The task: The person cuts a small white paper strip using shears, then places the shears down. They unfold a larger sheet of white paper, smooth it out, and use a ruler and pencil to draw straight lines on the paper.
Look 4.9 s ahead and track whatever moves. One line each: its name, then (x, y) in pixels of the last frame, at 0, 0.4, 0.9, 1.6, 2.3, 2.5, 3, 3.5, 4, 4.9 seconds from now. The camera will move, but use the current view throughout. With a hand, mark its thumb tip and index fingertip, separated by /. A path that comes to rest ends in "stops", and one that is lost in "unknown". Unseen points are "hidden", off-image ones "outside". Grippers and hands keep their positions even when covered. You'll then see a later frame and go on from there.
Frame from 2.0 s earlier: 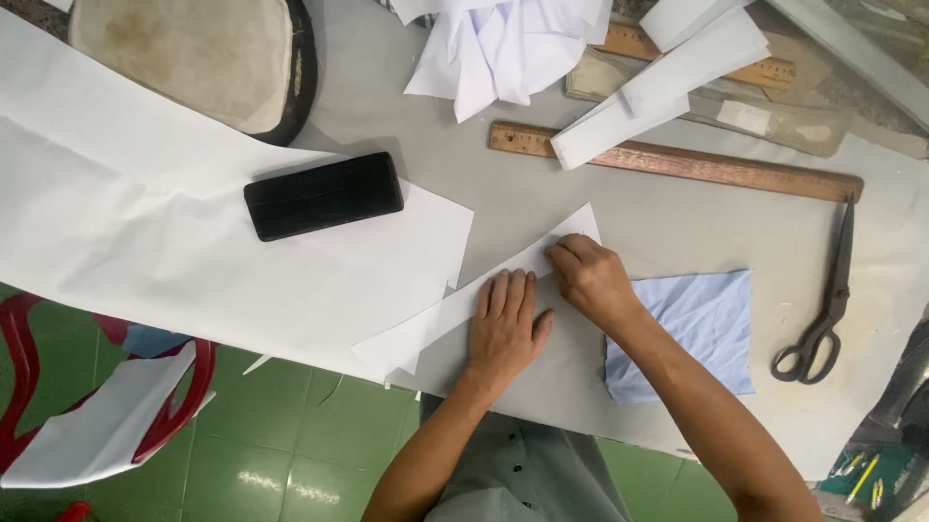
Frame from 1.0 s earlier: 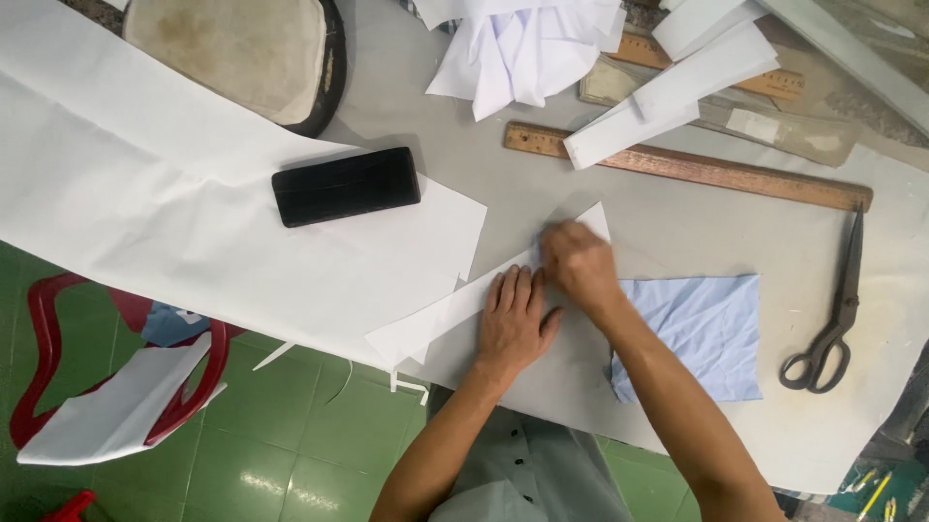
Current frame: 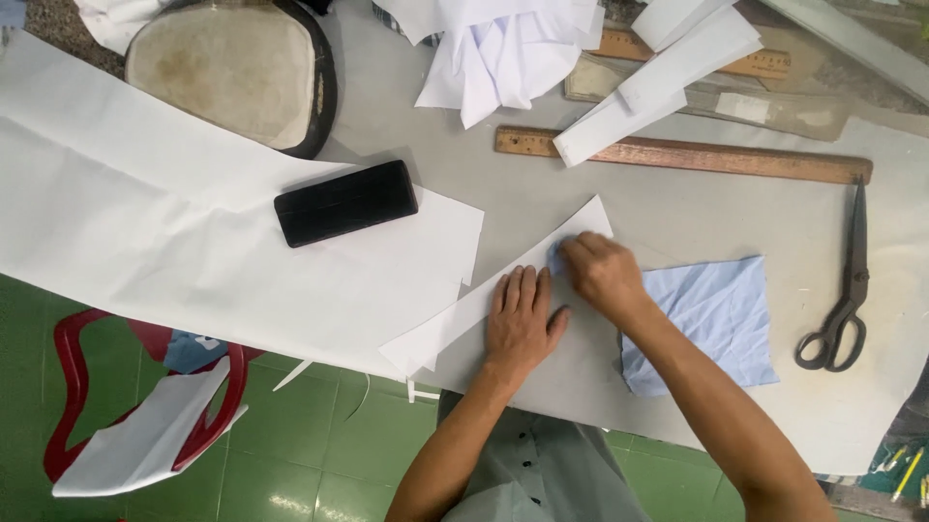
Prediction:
curved white paper strip: (491, 290) (507, 291) (581, 267) (581, 267) (581, 267) (606, 316) (603, 340) (640, 338) (694, 413) (613, 372)
small blue fabric scrap: (559, 257) (612, 209) (803, 305) (825, 183) (856, 7) (856, 7) (856, 7) (856, 7) hidden hidden
light blue cloth: (700, 325) (700, 325) (693, 313) (621, 226) (642, 301) (639, 219) (671, 11) (671, 11) (671, 11) hidden
left hand: (568, 309)/(547, 272) (571, 312)/(550, 274) (638, 256)/(636, 253) (616, 315)/(618, 279) (646, 367)/(653, 366) (635, 198)/(629, 188) (578, 362)/(554, 323) (638, 373)/(636, 345) (648, 412)/(643, 400) (642, 402)/(623, 366)
right hand: (573, 250)/(571, 256) (631, 203)/(628, 205) (812, 299)/(813, 300) (618, 344)/(615, 348) (847, 234)/(909, 175) (722, 295)/(737, 267) (656, 384)/(676, 351) (737, 413)/(785, 360) (747, 429)/(736, 396) (672, 397)/(676, 387)

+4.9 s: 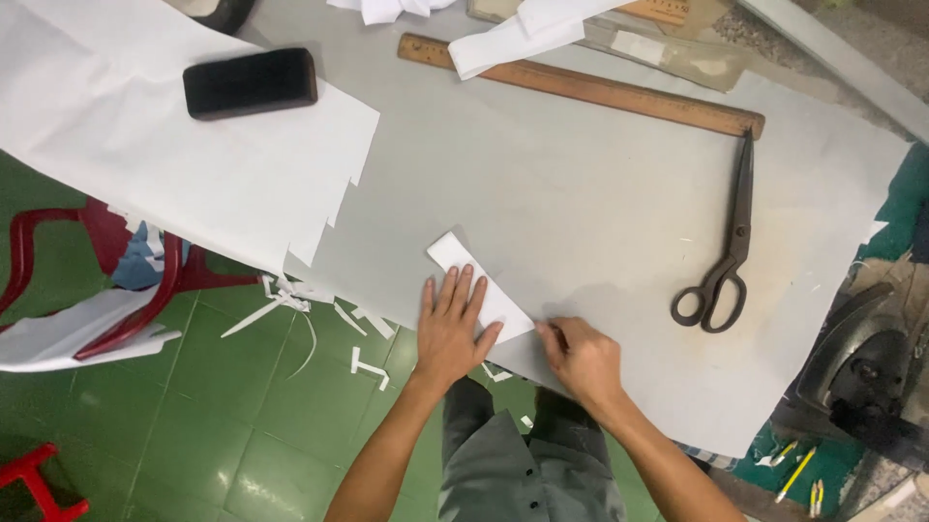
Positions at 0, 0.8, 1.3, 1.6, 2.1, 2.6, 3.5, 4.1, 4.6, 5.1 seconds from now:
large dark shears: (734, 244) (734, 244) (734, 244) (734, 244) (734, 244) (734, 244) (734, 244) (734, 244) (737, 241) (719, 293)
right hand: (539, 328)/(549, 324) (523, 362)/(517, 325) (526, 359)/(519, 326) (527, 359)/(520, 326) (537, 361)/(525, 324) (537, 359)/(525, 323) (536, 357)/(526, 324) (537, 356)/(525, 324) (711, 304)/(731, 277) (723, 350)/(697, 315)

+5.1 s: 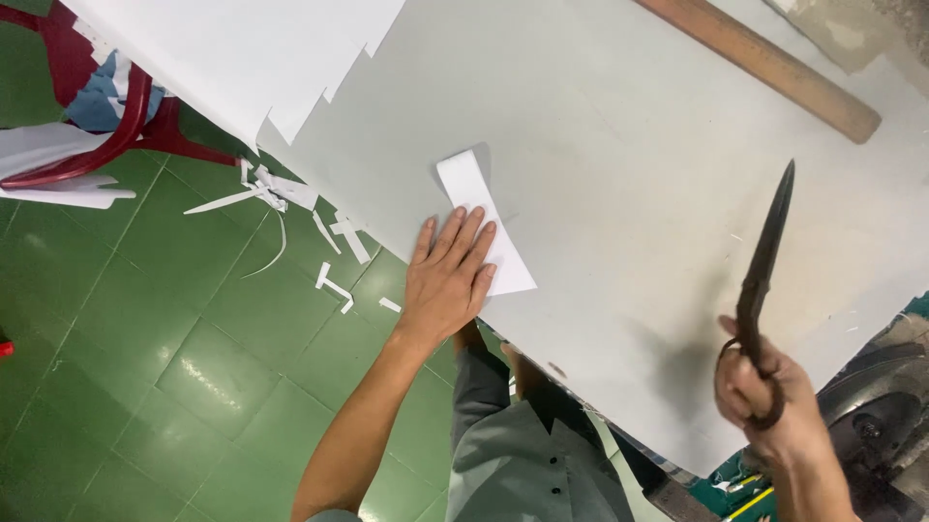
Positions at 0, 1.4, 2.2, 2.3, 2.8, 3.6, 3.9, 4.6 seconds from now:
large dark shears: (755, 304) (573, 358) (573, 357) (574, 358) (575, 358) (575, 359) (570, 348) (560, 336)
right hand: (739, 368)/(713, 322) (586, 421)/(577, 413) (585, 419)/(576, 404) (582, 422)/(578, 405) (584, 421)/(581, 411) (584, 423)/(583, 414) (586, 409)/(581, 406) (569, 394)/(566, 392)

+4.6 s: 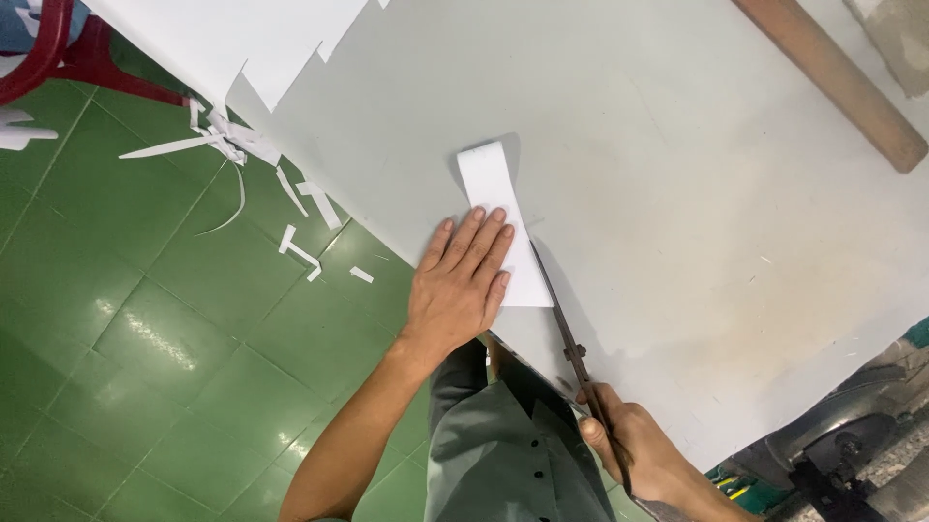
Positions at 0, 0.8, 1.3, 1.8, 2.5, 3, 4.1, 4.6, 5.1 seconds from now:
curved white paper strip: (505, 225) (506, 226) (505, 226) (508, 236) (626, 150) (626, 145) (614, 166) (755, 82) (693, 70)
large dark shears: (576, 355) (579, 356) (573, 349) (669, 331) (751, 284) (731, 296) (738, 268) (738, 260) (739, 256)
folded white paper strip: hidden hidden hidden hidden outside outside (596, 107) outside (774, 111)
left hand: (509, 271)/(512, 224) (509, 269)/(514, 225) (508, 271)/(513, 224) (504, 272)/(476, 211) (654, 55)/(652, 27) outside (668, 77)/(655, 65) (825, 3)/(821, 0) (789, 70)/(833, 55)
right hand: (582, 418)/(571, 407) (590, 420)/(577, 407) (580, 413)/(572, 408) (638, 392)/(640, 374) (678, 288)/(675, 313) (662, 276)/(676, 320) (677, 265)/(705, 289) (672, 262)/(698, 289) (672, 262)/(699, 283)

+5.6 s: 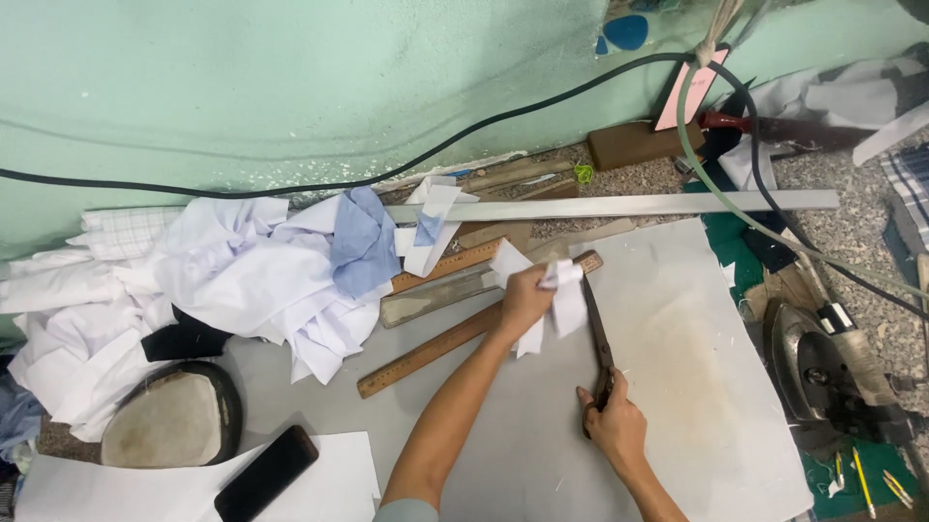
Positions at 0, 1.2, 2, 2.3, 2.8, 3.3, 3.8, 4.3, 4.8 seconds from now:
curved white paper strip: (563, 302) (436, 197) stops
large dark shears: (602, 360) (569, 280) stops
black rectangular block: (267, 474) (267, 474) (267, 474) (267, 474) (267, 474) (262, 483) (257, 473) (161, 409) (143, 431)
large white paper sheet: (174, 493) (174, 493) (174, 493) (174, 493) (174, 493) (174, 493) outside outside outside
left hand: (553, 287)/(559, 277) (501, 436)/(485, 399) (631, 371)/(590, 345) (791, 511)/(797, 464) outside/(651, 501) (275, 504)/(242, 490) (276, 490)/(267, 453) (184, 418)/(172, 390) outside
right hand: (584, 393)/(613, 373) outside (839, 361)/(856, 322) (843, 359)/(856, 321) (845, 357)/(860, 331) (380, 498)/(371, 477) (325, 489)/(336, 449) (328, 486)/(339, 446) (327, 491)/(338, 418)

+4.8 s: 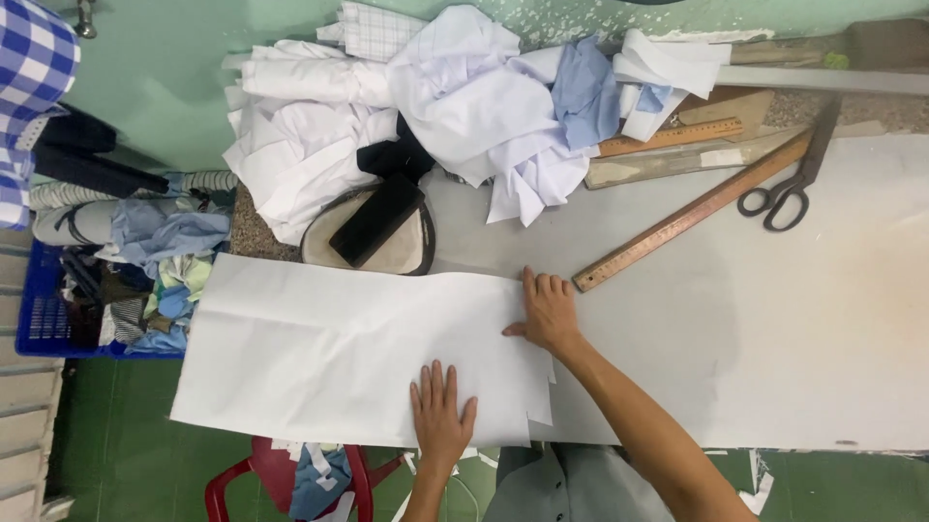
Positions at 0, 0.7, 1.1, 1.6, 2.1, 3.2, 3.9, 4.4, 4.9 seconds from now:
large white paper sheet: (363, 352) (643, 361) (609, 320) (759, 181) (790, 221) (643, 298) (678, 245) (743, 252) (852, 291)
left hand: (474, 398)/(452, 366) (549, 343)/(516, 320) (554, 349)/(522, 325) (621, 316)/(600, 284) (576, 326)/(568, 303) (444, 479)/(452, 495) (545, 339)/(525, 304) (483, 325)/(437, 317) (455, 398)/(444, 384)
right hand: (504, 335)/(528, 269) (709, 173)/(646, 198) (594, 281)/(590, 276) (870, 135)/outside (718, 319)/(724, 289) (520, 470)/(514, 457) (708, 347)/(734, 322) (784, 329)/(889, 320) outside

